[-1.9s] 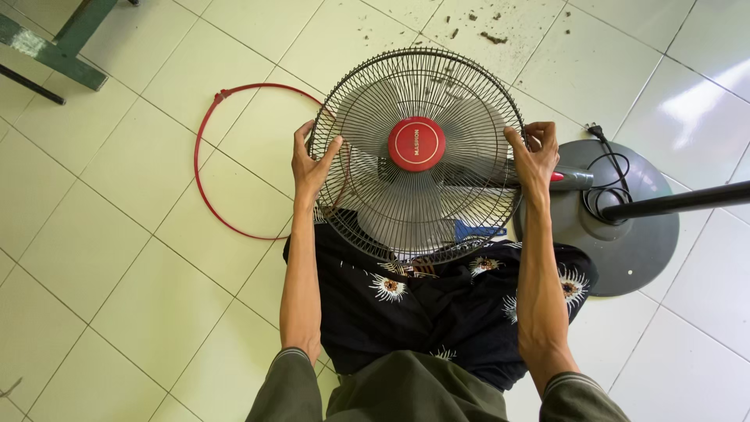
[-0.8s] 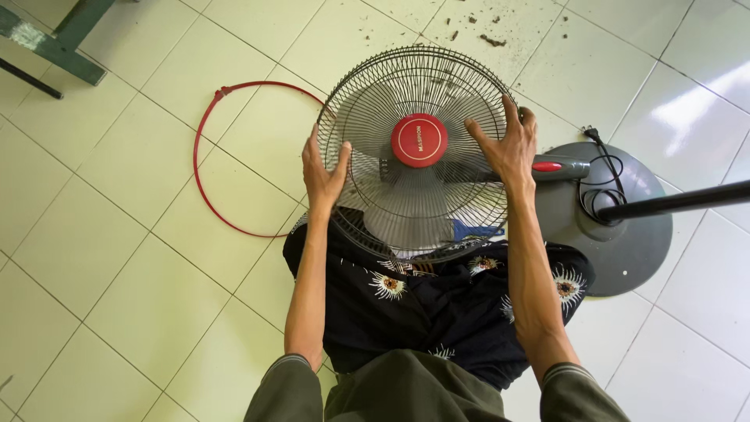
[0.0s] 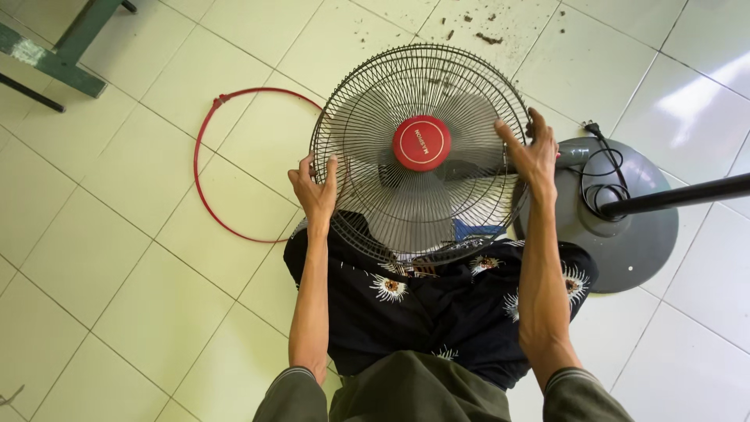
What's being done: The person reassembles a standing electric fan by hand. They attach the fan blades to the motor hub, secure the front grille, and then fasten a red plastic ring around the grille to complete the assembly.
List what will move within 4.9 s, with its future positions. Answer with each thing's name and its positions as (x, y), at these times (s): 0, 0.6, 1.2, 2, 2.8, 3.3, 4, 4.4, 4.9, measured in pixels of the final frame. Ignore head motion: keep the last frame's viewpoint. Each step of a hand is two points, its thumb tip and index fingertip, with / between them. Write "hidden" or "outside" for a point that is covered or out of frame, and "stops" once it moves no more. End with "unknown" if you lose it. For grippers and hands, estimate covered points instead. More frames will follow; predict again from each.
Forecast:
front wire fan grille with red cap: (421, 144) (419, 144) (426, 139) (437, 130) (416, 140) (414, 141) (410, 137) (413, 142) (415, 144)
left hand: (334, 159)/(315, 156) (331, 158)/(314, 149) (236, 160)/(220, 106) (266, 125)/(250, 84) (303, 165)/(287, 115) (304, 157)/(286, 109) (408, 188)/(407, 155) (408, 193)/(406, 164) (413, 191)/(412, 164)
right hand: (497, 127)/(534, 113) (499, 114)/(530, 98) (616, 81)/(619, 57) (652, 67)/(641, 79) (550, 161)/(538, 179) (409, 186)/(410, 144) (406, 174)/(413, 148) (407, 181)/(423, 154) (410, 179)/(419, 158)

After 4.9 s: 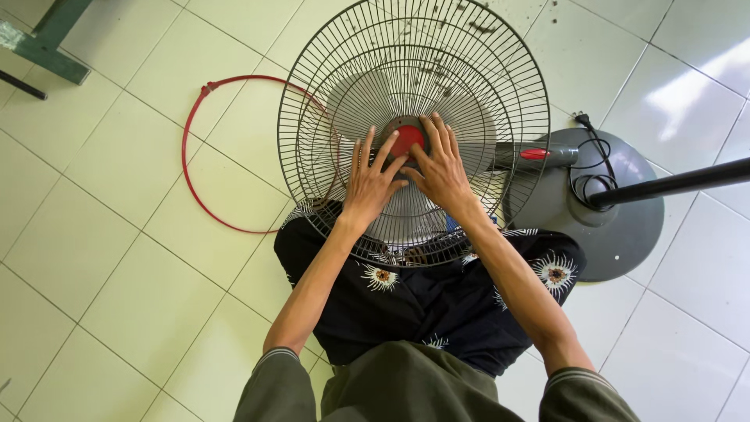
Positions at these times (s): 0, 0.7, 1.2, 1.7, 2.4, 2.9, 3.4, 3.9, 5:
front wire fan grille with red cap: (409, 137) (420, 126) (419, 129) (415, 134) (421, 142) (421, 147) (418, 146) (419, 147) (395, 141)
left hand: (407, 186)/(406, 158) (399, 206)/(381, 165) (319, 191)/(341, 148) (319, 166)/(338, 121) (310, 152)/(300, 117) (305, 146)/(279, 109) (329, 158)/(311, 114) (323, 172)/(303, 133) (297, 72)/(299, 24)
right hand: (405, 174)/(414, 152) (399, 150)/(429, 139) (393, 160)/(418, 138) (382, 160)/(409, 144) (412, 150)/(410, 139) (410, 168)/(424, 113) (392, 178)/(407, 123) (444, 109)/(462, 74) (389, 160)/(386, 101)

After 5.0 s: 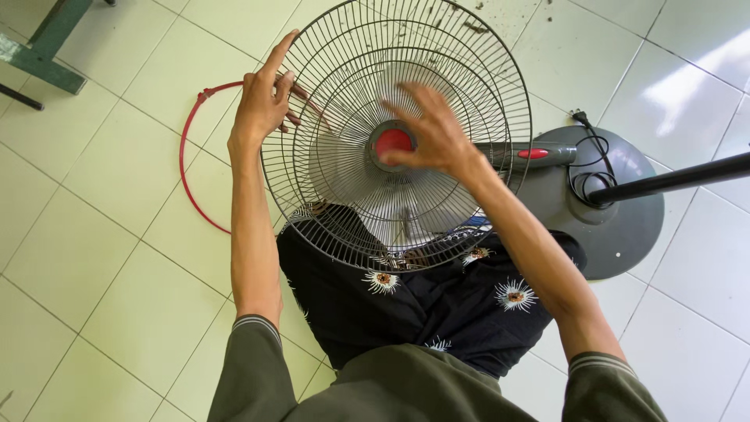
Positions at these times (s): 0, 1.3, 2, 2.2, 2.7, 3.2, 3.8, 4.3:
left hand: (293, 75)/(294, 27) (389, 190)/(392, 152) (380, 175)/(389, 142) (388, 174)/(389, 149) (388, 174)/(393, 148) (387, 172)/(395, 135) (391, 182)/(388, 140) (414, 275)/(410, 219)
right hand: (388, 162)/(384, 103) (430, 190)/(410, 141) (415, 197)/(420, 135) (417, 200)/(419, 146) (414, 170)/(415, 155) (417, 159)/(414, 147) (398, 147)/(400, 136) (413, 190)/(407, 158)

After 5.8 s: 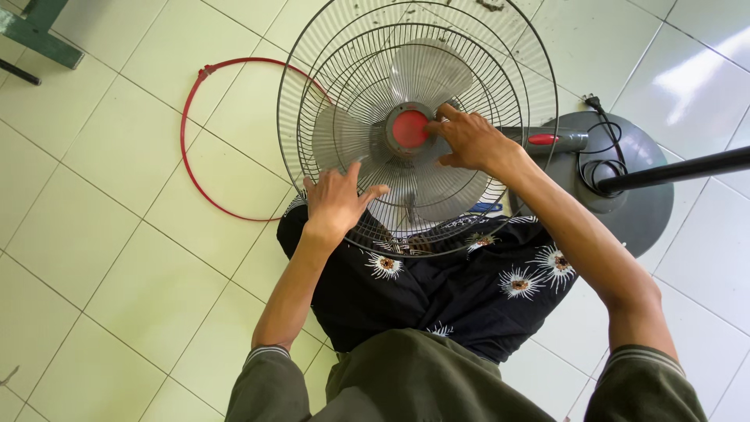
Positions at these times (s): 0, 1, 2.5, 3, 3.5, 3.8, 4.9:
front wire fan grille with red cap: (411, 127) (420, 146) (422, 160) (425, 159) (426, 150) (424, 156) (421, 59)
left hand: (387, 189)/(355, 163) (370, 165)/(353, 137) (433, 240)/(428, 201) (449, 292)/(455, 262) (466, 283)/(462, 263) (464, 258)/(452, 242) (190, 104)/(238, 99)
right hand: (443, 168)/(428, 131) (444, 140)/(441, 108) (425, 206)/(423, 163) (426, 202)/(426, 166) (448, 220)/(448, 182) (467, 237)/(465, 214) (477, 86)/(540, 36)

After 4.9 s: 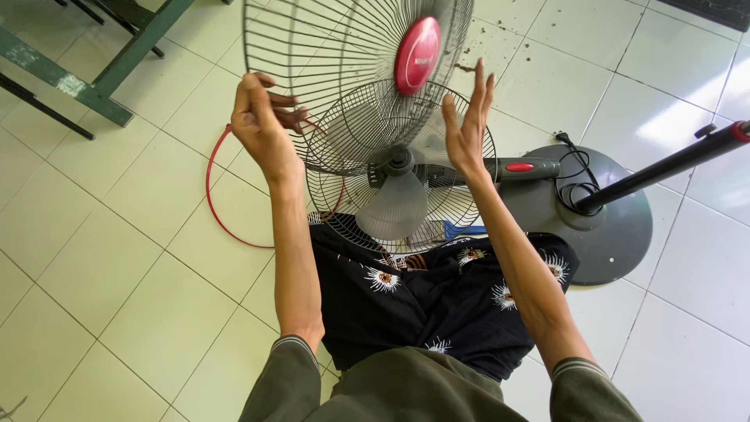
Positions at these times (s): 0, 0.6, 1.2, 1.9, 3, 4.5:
front wire fan grille with red cap: (393, 59) (399, 94) (400, 130) stops
left hand: (248, 81)/(276, 85) (278, 150)/(290, 151) (301, 159)/(307, 155) (328, 146)/(308, 152) (372, 187)/(337, 176) (358, 152)/(330, 132)
right hand: (443, 96)/(482, 60) (491, 110)/(517, 104) (476, 134)/(502, 130) (467, 144)/(501, 142) (391, 138)/(414, 109) (385, 159)/(401, 104)

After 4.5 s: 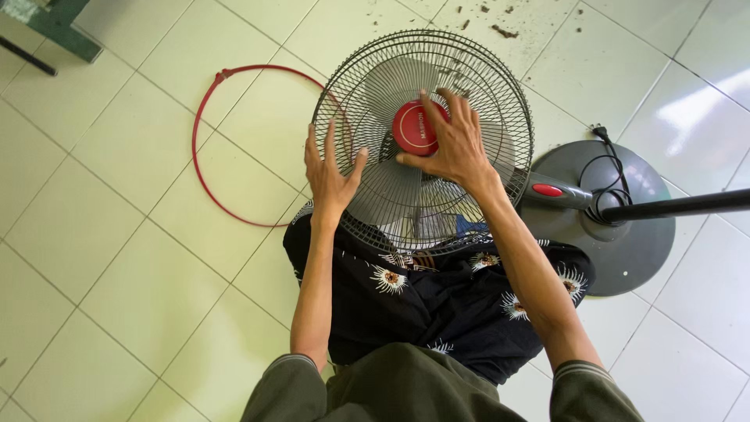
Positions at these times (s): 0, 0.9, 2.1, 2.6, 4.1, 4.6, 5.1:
left hand: (367, 152)/(332, 121) (320, 162)/(302, 156) (422, 150)/(403, 105) (346, 136)/(303, 121) (324, 145)/(303, 134) (307, 156)/(305, 138) (311, 139)/(305, 135)
right hand: (399, 167)/(426, 97) (428, 153)/(474, 82) (455, 142)/(458, 103) (484, 140)/(538, 116) (486, 125)/(528, 105) (487, 124)/(525, 107) (507, 117)/(521, 110)

